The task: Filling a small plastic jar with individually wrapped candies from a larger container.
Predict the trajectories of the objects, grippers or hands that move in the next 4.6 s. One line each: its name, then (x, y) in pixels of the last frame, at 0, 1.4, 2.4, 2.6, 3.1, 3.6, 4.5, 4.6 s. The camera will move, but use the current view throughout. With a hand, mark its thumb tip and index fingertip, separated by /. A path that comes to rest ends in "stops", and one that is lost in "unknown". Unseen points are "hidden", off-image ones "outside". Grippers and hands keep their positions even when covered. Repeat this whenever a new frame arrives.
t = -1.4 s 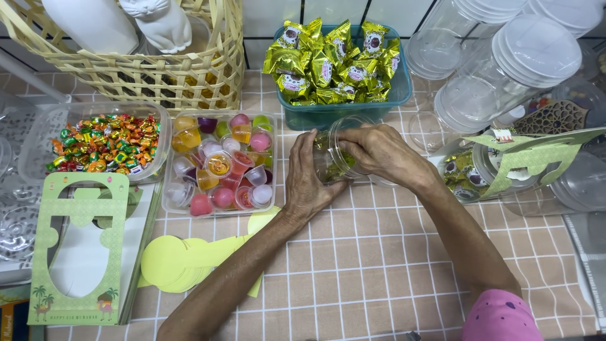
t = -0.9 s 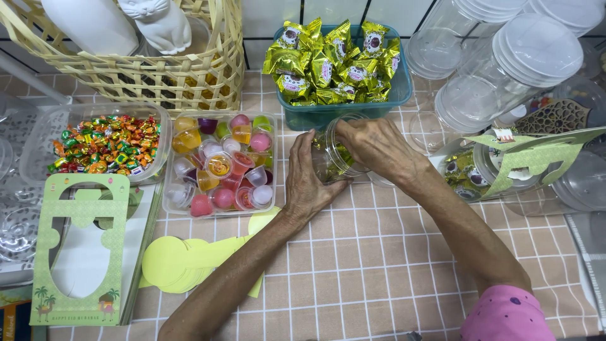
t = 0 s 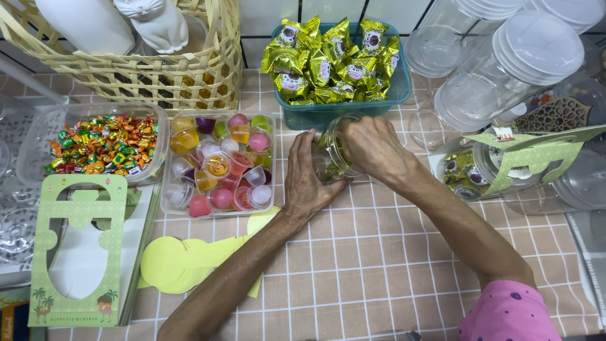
gold-wrapped candy: hidden hidden (375, 112) (353, 140) (328, 155) (326, 165) stops
right hand: (341, 133)/(350, 141) (360, 60)/(324, 21) (385, 123)/(386, 94) (359, 143)/(353, 123) (337, 153)/(330, 139) (327, 154)/(323, 152) (334, 151)/(332, 158) (331, 148)/(338, 161)

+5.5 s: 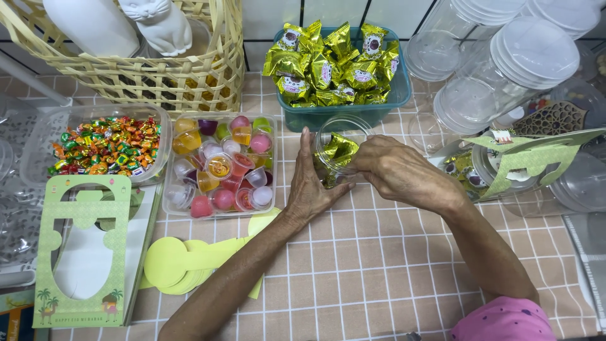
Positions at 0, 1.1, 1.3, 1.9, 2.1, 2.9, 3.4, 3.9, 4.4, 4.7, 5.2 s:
gold-wrapped candy: (362, 75) (387, 69) (362, 124) (339, 141) (339, 150) (345, 155) (343, 156) (344, 163) hidden hidden hidden
left hand: (355, 184)/(303, 126) (353, 184)/(308, 128) (355, 184)/(309, 125) (354, 186)/(313, 127) (355, 187)/(314, 126) (355, 187)/(324, 131) (351, 187)/(322, 134) (352, 186)/(321, 133) (353, 185)/(316, 129) stops
right hand: (359, 175)/(351, 174) (379, 75)/(369, 47) (362, 133)/(355, 117) (330, 146)/(332, 140) (332, 155)/(336, 153) (341, 162)/(339, 153) (342, 161)/(335, 157) (358, 161)/(333, 162) (340, 161)/(327, 161) (336, 157)/(331, 156) (341, 161)/(332, 166)

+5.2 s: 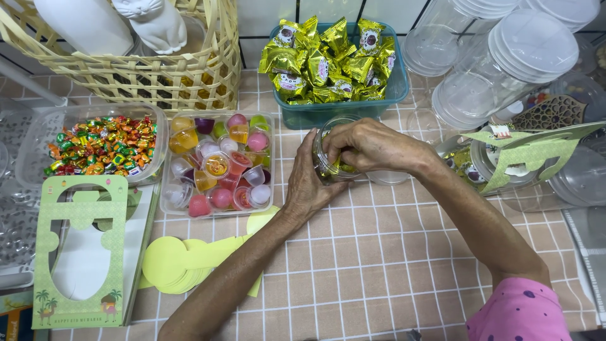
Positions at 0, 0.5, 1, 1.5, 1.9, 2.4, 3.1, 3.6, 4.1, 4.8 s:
right hand: (338, 158)/(330, 163) (334, 159)/(325, 166) (329, 153)/(325, 153) (335, 159)/(322, 152) (336, 156)/(325, 161) (331, 143)/(338, 149) (324, 155)/(329, 159) (345, 146)/(334, 153) (337, 158)/(333, 166) (335, 154)/(332, 161)

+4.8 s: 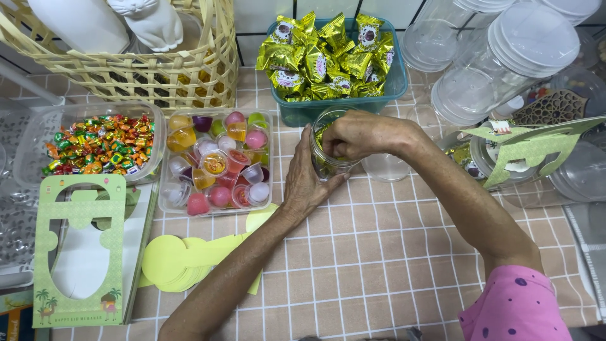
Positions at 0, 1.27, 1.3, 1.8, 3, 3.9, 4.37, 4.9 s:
small clear plastic jar: (336, 143) (340, 141) (340, 141) (353, 140) (349, 140) (351, 144) stops
gold-wrapped candy: (316, 64) (316, 64) (316, 64) (316, 64) (319, 60) (361, 111) (353, 138) hidden
left hand: (349, 175)/(308, 122) (353, 180)/(312, 128) (357, 182)/(321, 130) (356, 169)/(363, 140) (317, 74)/(331, 51) (357, 127)/(362, 91) (354, 144)/(363, 132) (354, 139)/(350, 123)
right hand: (333, 151)/(330, 158) (391, 119)/(387, 90) (389, 126)/(387, 94) (344, 172)/(385, 106) (342, 174)/(382, 111) stops

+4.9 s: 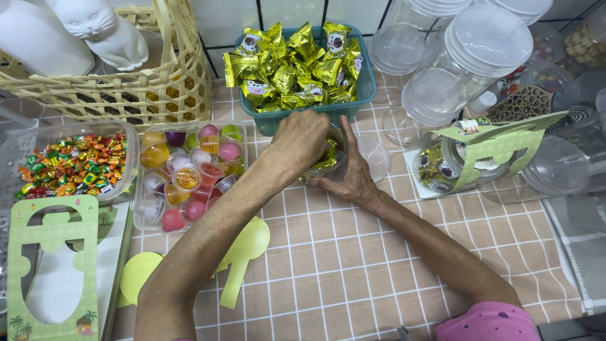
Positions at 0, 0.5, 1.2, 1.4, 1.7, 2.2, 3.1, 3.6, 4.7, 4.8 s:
left hand: (324, 145)/(319, 130) (322, 140)/(319, 128) (306, 143)/(313, 140) (312, 145)/(319, 144) (315, 146)/(324, 146) (315, 149)/(323, 148) (304, 150)/(312, 151) (312, 144)/(318, 147) (332, 178)/(273, 118) (329, 178)/(284, 126)
right hand: (311, 185)/(346, 117) (313, 183)/(346, 117) (310, 183)/(346, 116) (311, 184)/(346, 115) (311, 185)/(346, 115) (310, 185)/(345, 116) (310, 185)/(345, 116) (311, 183)/(344, 117) (348, 154)/(346, 116) (354, 145)/(350, 115)

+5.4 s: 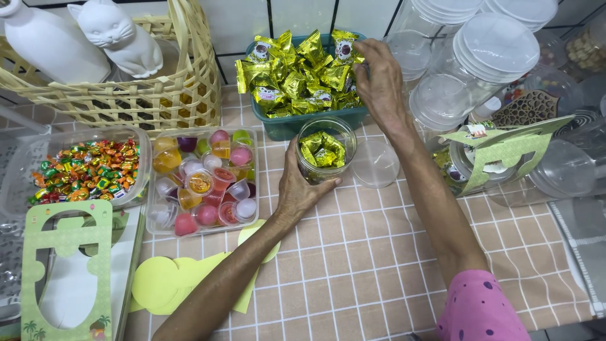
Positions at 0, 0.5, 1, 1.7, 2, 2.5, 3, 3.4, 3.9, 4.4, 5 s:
gold-wrapped candy: (357, 63) (354, 71) (351, 80) (357, 85) (364, 79) (363, 82) (360, 77) (372, 77) (369, 95) (347, 123) (316, 155)
right hand: (360, 65)/(355, 42) (337, 77)/(344, 53) (364, 93)/(339, 75) (372, 82)/(351, 61) (378, 69)/(365, 51) (381, 82)/(364, 61) (352, 89)/(356, 60) (371, 73)/(372, 54) (375, 104)/(371, 86) (355, 135)/(353, 114) (322, 159)/(316, 152)

